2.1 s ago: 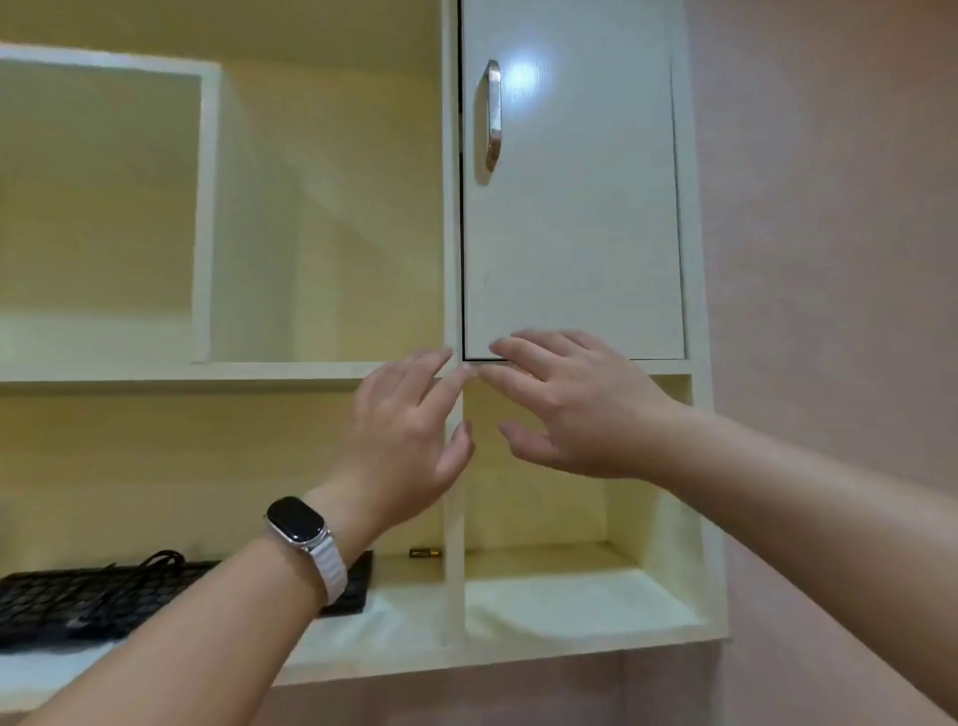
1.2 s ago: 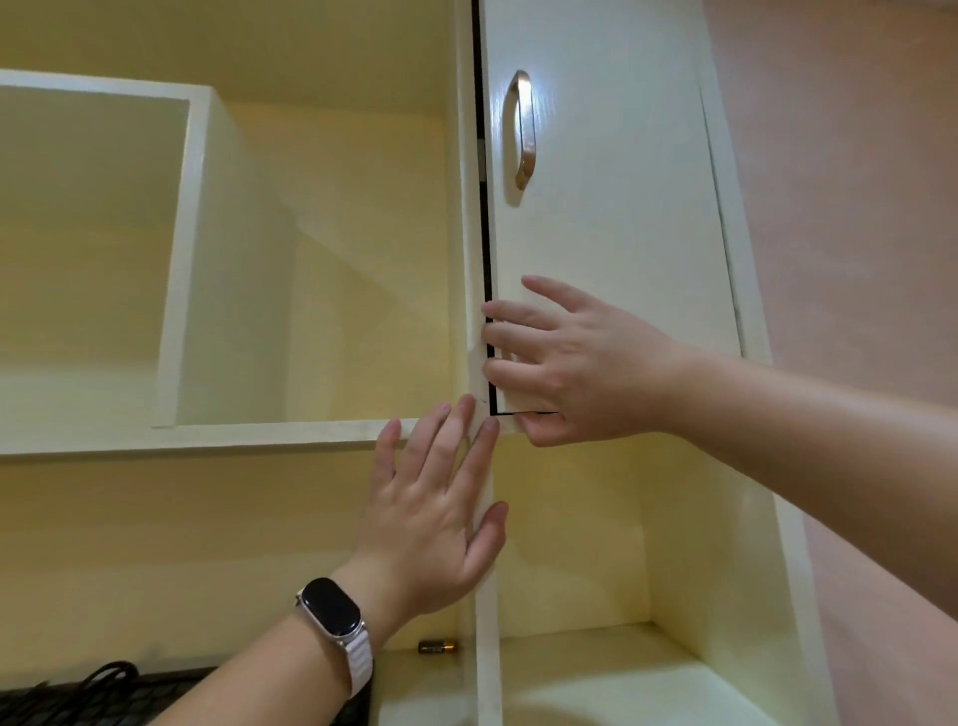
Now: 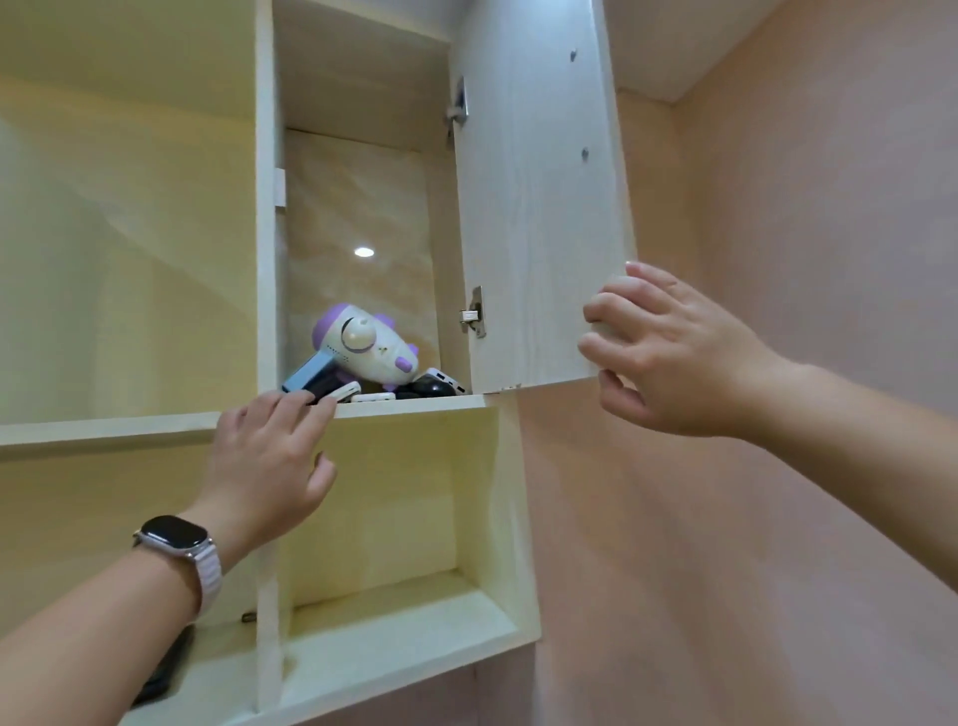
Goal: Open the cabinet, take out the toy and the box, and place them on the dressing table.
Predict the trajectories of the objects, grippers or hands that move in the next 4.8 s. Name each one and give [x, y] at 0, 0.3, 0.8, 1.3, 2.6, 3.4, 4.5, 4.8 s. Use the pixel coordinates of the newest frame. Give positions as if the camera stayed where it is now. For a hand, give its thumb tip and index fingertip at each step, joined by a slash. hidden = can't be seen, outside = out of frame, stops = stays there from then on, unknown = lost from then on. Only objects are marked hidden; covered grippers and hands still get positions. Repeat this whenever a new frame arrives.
cream cabinet door: [539, 187] [556, 190] [551, 218] [551, 218] [551, 218] [551, 218] hidden hidden
white and purple toy: [367, 346] [367, 346] [367, 346] [353, 340] [419, 280] [513, 515] hidden hidden
light blue box: [308, 371] [308, 371] hidden hidden [316, 367] [286, 582] hidden hidden
left hand: [319, 460]/[317, 414] [323, 464]/[318, 416] [356, 366]/[350, 353] [349, 367]/[340, 356] [294, 393]/[275, 361] [270, 638]/[252, 628] unknown
right hand: [606, 359]/[609, 347] [607, 368]/[616, 355] [412, 361]/[414, 315] [360, 372]/[378, 320] [393, 346]/[458, 267] [410, 608]/[456, 567] unknown

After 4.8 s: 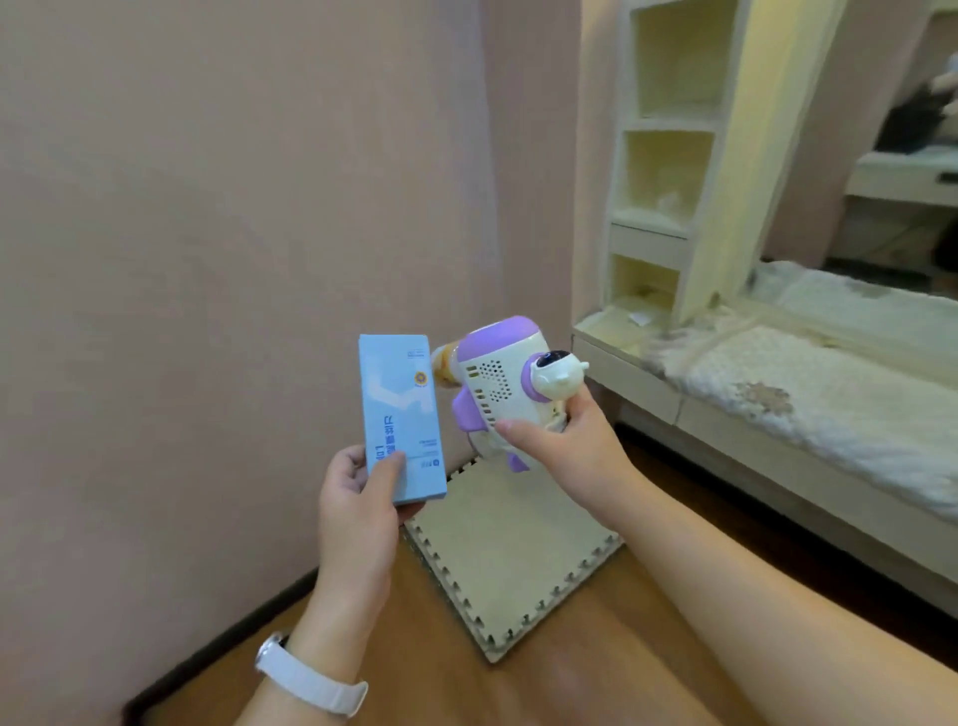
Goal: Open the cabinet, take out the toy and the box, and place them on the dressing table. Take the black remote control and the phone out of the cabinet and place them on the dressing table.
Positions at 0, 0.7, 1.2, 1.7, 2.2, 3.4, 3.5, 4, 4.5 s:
white and purple toy: [506, 385] [795, 356] [785, 297] [820, 306] [828, 304] [805, 322] stops
light blue box: [401, 416] [675, 350] [682, 305] [711, 313] [738, 307] [744, 319] stops
left hand: [393, 453]/[392, 451] [662, 365]/[661, 364] [670, 310]/[670, 308] [703, 316]/[707, 316] [730, 308]/[733, 309] [736, 322]/[737, 319] [734, 322]/[736, 316] [761, 315]/[755, 303] [714, 337]/[700, 325]
right hand: [500, 429]/[518, 386] [778, 369]/[802, 354] [772, 306]/[796, 296] [808, 313]/[828, 307] [821, 299]/[829, 312] [808, 321]/[810, 331] [813, 323]/[813, 335] [814, 311]/[814, 312] [752, 330]/[735, 323]

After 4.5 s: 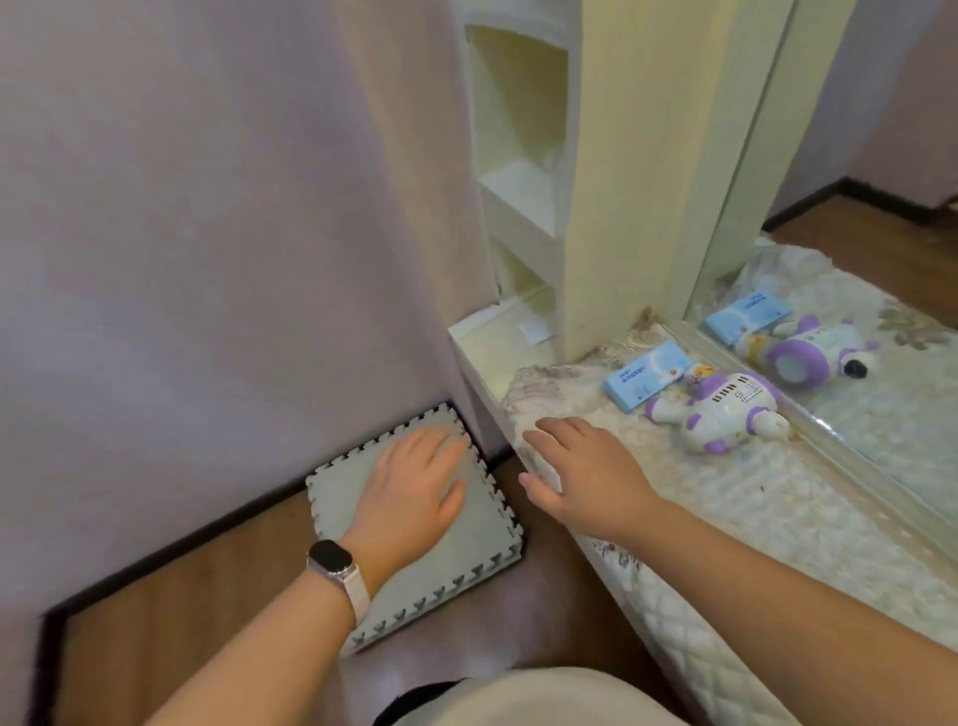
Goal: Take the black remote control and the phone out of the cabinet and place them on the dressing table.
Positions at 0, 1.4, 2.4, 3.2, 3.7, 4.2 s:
left hand: [458, 483]/[457, 447] outside outside unknown
right hand: [526, 478]/[531, 443] outside outside unknown

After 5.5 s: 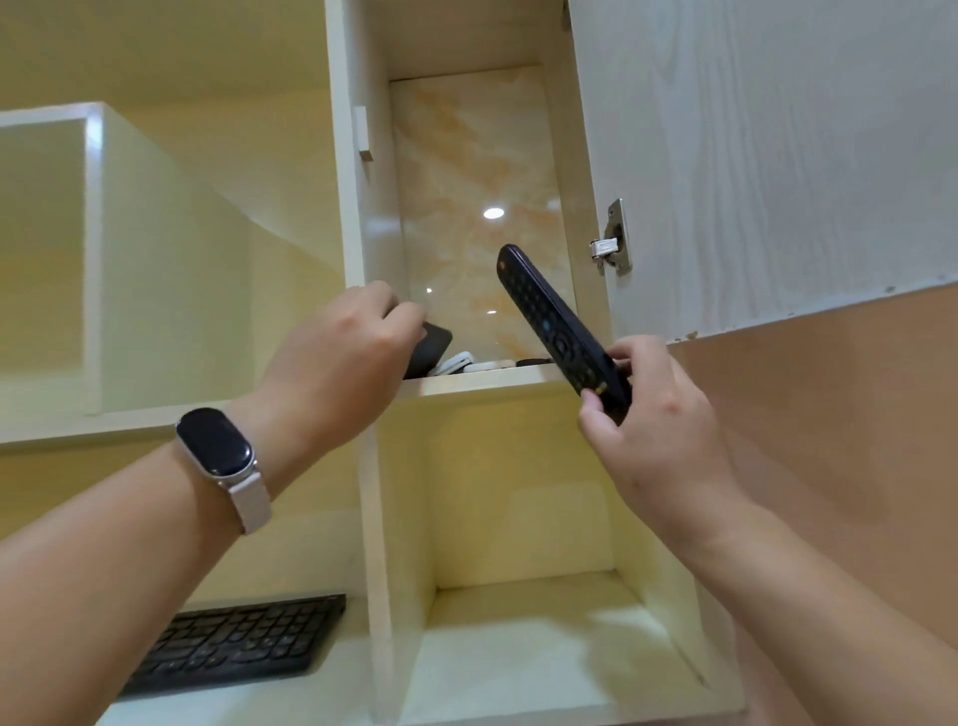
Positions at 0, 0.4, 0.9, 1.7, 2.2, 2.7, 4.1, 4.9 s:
black remote control: [563, 332] [594, 359] [612, 457] outside hidden hidden hidden hidden
black phone: [427, 349] [401, 322] [400, 426] outside hidden hidden hidden hidden
left hand: [396, 332]/[387, 339] [380, 364]/[368, 344] [406, 486]/[387, 482] outside unknown
right hand: [589, 393]/[603, 359] [587, 433]/[590, 402] [603, 516]/[601, 491] outside unknown

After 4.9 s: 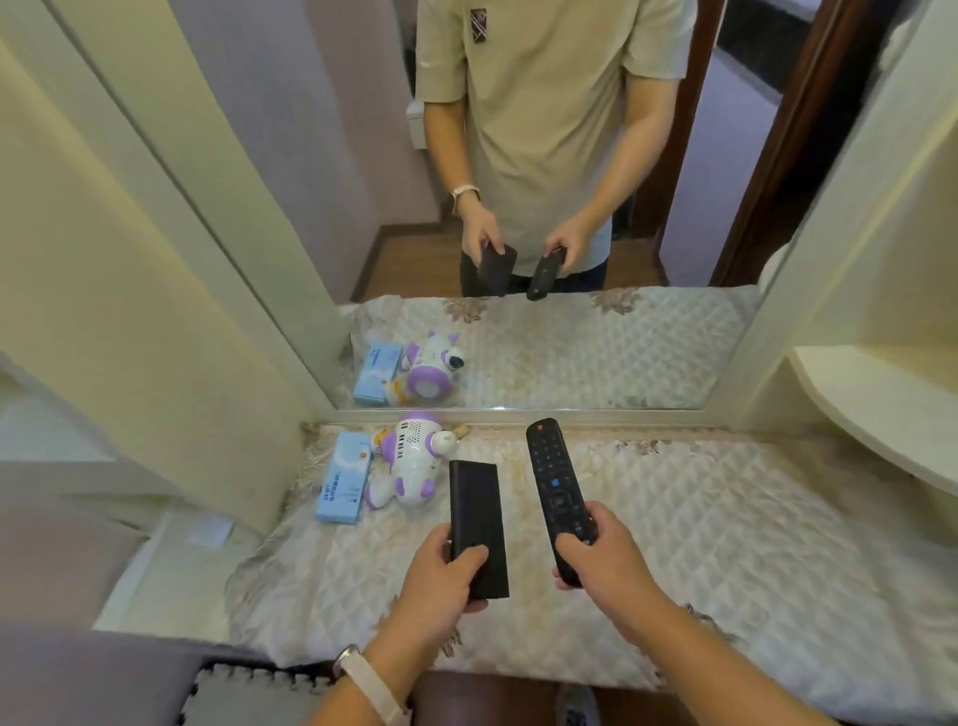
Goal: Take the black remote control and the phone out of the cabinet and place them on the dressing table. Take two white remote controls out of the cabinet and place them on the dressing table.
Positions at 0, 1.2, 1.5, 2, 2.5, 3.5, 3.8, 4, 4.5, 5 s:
black remote control: [560, 498] [521, 458] [526, 458] [547, 462] [547, 495] hidden hidden hidden hidden hidden
black phone: [477, 528] [481, 470] [485, 471] [489, 477] [489, 477] hidden hidden hidden hidden hidden
left hand: [481, 543]/[477, 525] [482, 482]/[478, 471] [489, 498]/[474, 473] [479, 529]/[463, 500] [356, 709]/[328, 671] unknown
right hand: [560, 540]/[557, 517] [530, 488]/[531, 481] [533, 485]/[534, 487] [539, 499]/[538, 478] [420, 637]/[401, 602] unknown

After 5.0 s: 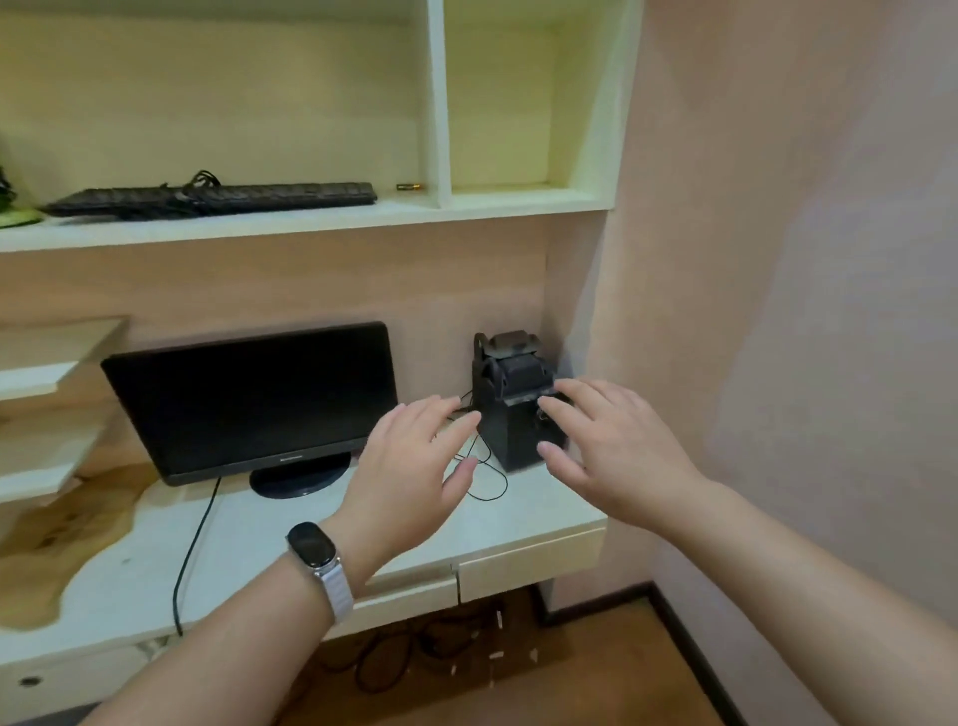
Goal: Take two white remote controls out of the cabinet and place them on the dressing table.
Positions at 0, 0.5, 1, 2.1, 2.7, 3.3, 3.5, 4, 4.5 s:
white remote with pale label: hidden outside outside outside outside outside outside [518, 103] [526, 247]
white remote with black label: hidden hidden hidden outside outside outside outside [582, 109] [594, 261]
left hand: [469, 460]/[470, 418] [453, 283]/[458, 255] [502, 119]/[504, 88] outside outside outside outside [503, 130]/[508, 116] [525, 266]/[529, 258]
right hand: [549, 446]/[556, 411] [521, 277]/[536, 257] [560, 120]/[568, 101] outside outside outside [584, 8]/outside [581, 132]/[591, 109] [591, 279]/[601, 261]

